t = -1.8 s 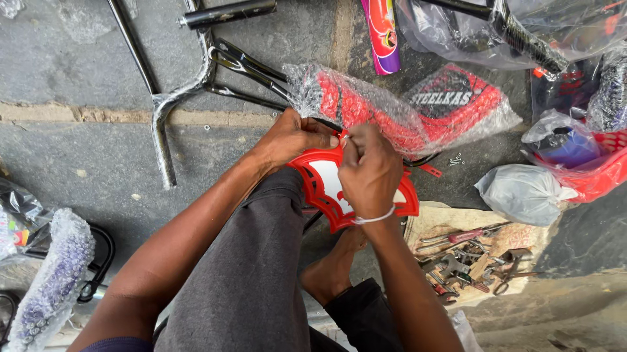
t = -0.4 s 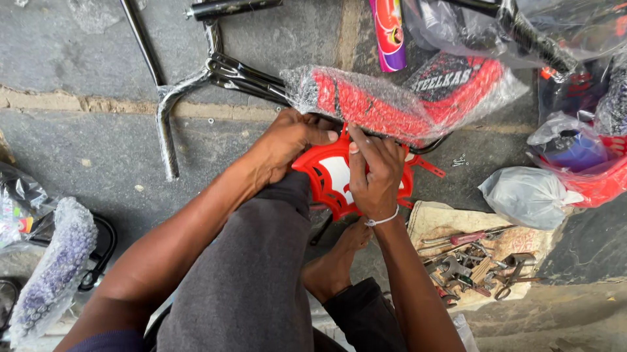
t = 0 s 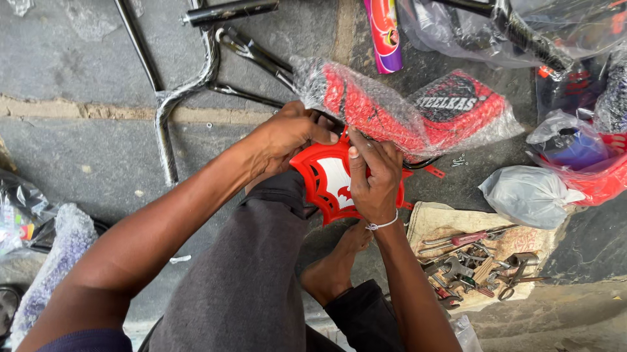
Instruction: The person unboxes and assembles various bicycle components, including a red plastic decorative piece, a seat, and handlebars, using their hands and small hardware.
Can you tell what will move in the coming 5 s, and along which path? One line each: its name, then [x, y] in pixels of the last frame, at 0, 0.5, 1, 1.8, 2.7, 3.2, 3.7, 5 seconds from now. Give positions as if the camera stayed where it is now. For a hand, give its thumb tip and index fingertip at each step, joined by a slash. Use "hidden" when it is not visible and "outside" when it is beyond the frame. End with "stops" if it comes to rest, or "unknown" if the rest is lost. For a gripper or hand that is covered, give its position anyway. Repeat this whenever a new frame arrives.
red and white bat-shaped plastic guard: [340, 180] [343, 170] [348, 169] [359, 172] [358, 173] [359, 176] [349, 170] [357, 170]
bubble-wrapped red seat with backrest and black metal frame: [402, 117] [406, 110] [411, 108] [412, 105] [409, 103] [406, 103] [402, 101] [406, 111]
left hand: [335, 135]/[324, 121] [342, 148]/[311, 136] [331, 111]/[337, 111] [341, 105]/[342, 119] [342, 104]/[343, 122] [338, 117]/[345, 117] [339, 117]/[347, 114] [343, 111]/[341, 112]
right hand: [353, 148]/[354, 127] [356, 137]/[353, 116] [360, 134]/[358, 115] [366, 123]/[360, 114] [368, 123]/[364, 117] [359, 116]/[368, 123] [351, 119]/[366, 132] [452, 166]/[456, 161]

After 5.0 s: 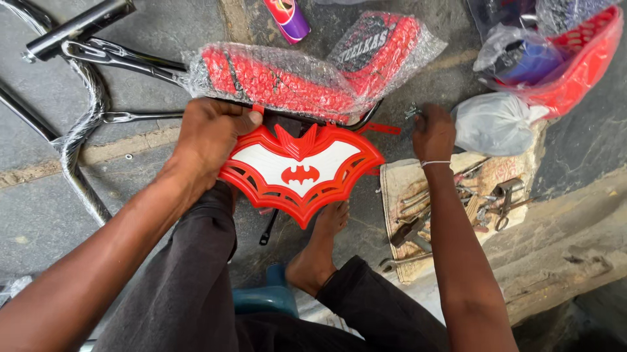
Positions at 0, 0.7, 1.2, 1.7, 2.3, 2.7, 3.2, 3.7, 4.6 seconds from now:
red and white bat-shaped plastic guard: [300, 170] [309, 156] [308, 162] [304, 161] [301, 167] stops
left hand: [258, 114]/[260, 115] [254, 109]/[262, 106] [255, 109]/[259, 111] [255, 107]/[262, 113] [255, 111]/[259, 112] [255, 110]/[244, 105] [257, 108]/[246, 102] [257, 108]/[246, 104] [258, 110]/[245, 109]
right hand: [421, 118]/[423, 111] [375, 158]/[373, 157] [318, 143]/[311, 134] [299, 126]/[287, 116] [298, 124]/[285, 115] [299, 124]/[285, 113] [299, 123]/[282, 113] [304, 122]/[286, 111] [306, 122]/[286, 110]

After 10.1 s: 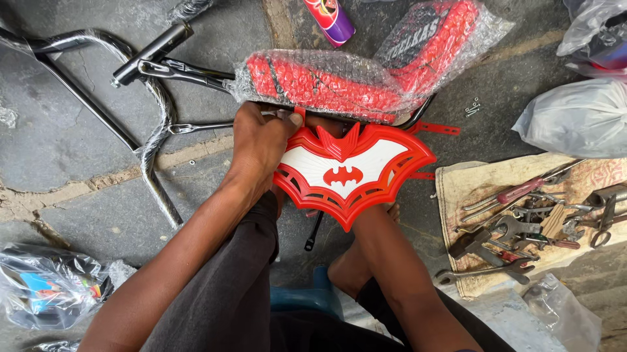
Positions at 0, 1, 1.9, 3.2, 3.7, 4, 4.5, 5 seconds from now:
red and white bat-shaped plastic guard: [343, 172] [345, 173] [344, 174] [372, 182] [369, 183] [365, 185] [363, 185] [354, 182]
bubble-wrapped red seat with backrest and black metal frame: [362, 86] [366, 87] [365, 88] [410, 104] [404, 98] [401, 100] [412, 105] [411, 104]
small silver screw: hidden hidden hidden hidden [476, 118] [461, 131] [423, 161] [394, 148]
left hand: [296, 115]/[287, 111] [299, 115]/[289, 113] [298, 115]/[290, 113] [390, 144]/[378, 117] [407, 179]/[383, 127] [408, 195]/[381, 135] [386, 199]/[380, 160] [391, 163]/[385, 152]
right hand: [353, 121]/[324, 110] [351, 122]/[323, 112] [352, 124]/[326, 114] [441, 247]/[440, 247] [468, 122]/[483, 129] [472, 124]/[476, 131] [433, 168]/[429, 160] [401, 148]/[406, 143]

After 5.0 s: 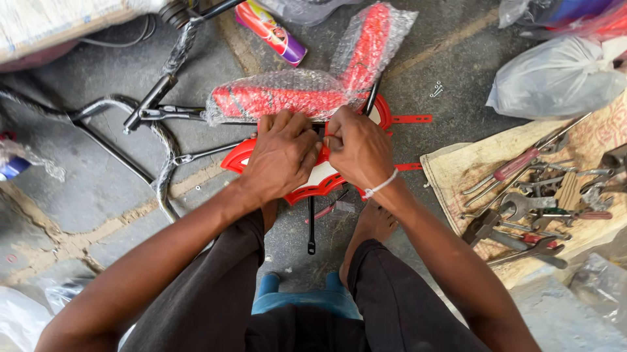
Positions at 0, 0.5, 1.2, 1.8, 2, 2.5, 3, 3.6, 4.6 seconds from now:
bubble-wrapped red seat with backrest and black metal frame: [318, 96] [317, 100] [311, 98] [311, 95] [313, 96] [311, 94] [310, 93] [306, 96] [312, 94]
left hand: [321, 149]/[315, 142] [325, 131]/[313, 143] [321, 134]/[309, 139] [320, 135]/[306, 132] [318, 137]/[305, 134] [315, 139]/[308, 133] [317, 139]/[305, 137] [309, 132]/[287, 129] [314, 133]/[307, 129]
right hand: [336, 135]/[340, 130] [333, 131]/[325, 120] [325, 138]/[315, 133] [334, 139]/[318, 129] [332, 139]/[316, 131] [323, 144]/[309, 131] [324, 154]/[308, 133] [334, 148]/[315, 131] [410, 116]/[411, 103]

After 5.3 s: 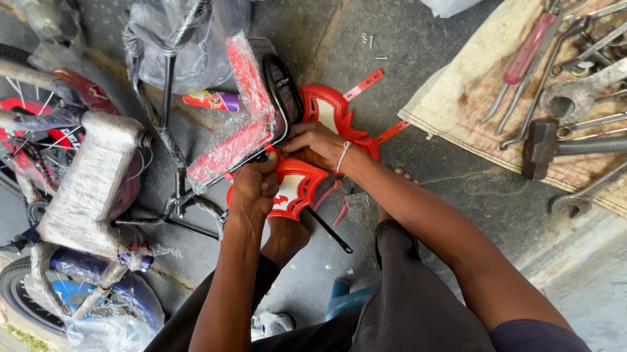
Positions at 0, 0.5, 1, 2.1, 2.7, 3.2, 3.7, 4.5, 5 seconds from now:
red and white bat-shaped plastic guard: [284, 190] [282, 188] [282, 189] [279, 192] [281, 186] [282, 184] [285, 186] [248, 246] [266, 206]
bubble-wrapped red seat with backrest and black metal frame: [251, 127] [248, 125] [247, 127] [245, 131] [249, 127] [248, 124] [254, 123] [183, 102] [184, 173]
left hand: [275, 152]/[268, 155] [272, 151]/[266, 156] [271, 154]/[267, 157] [271, 155]/[263, 161] [275, 149]/[268, 152] [275, 148]/[268, 150] [275, 149]/[266, 155] [214, 160]/[159, 132] [140, 197]/[142, 173]
right hand: [286, 145]/[277, 140] [283, 148]/[271, 141] [284, 149]/[270, 140] [297, 134]/[287, 144] [299, 135]/[288, 139] [293, 132]/[283, 139] [333, 108]/[319, 111] [383, 117]/[386, 105] [319, 105]/[305, 72]

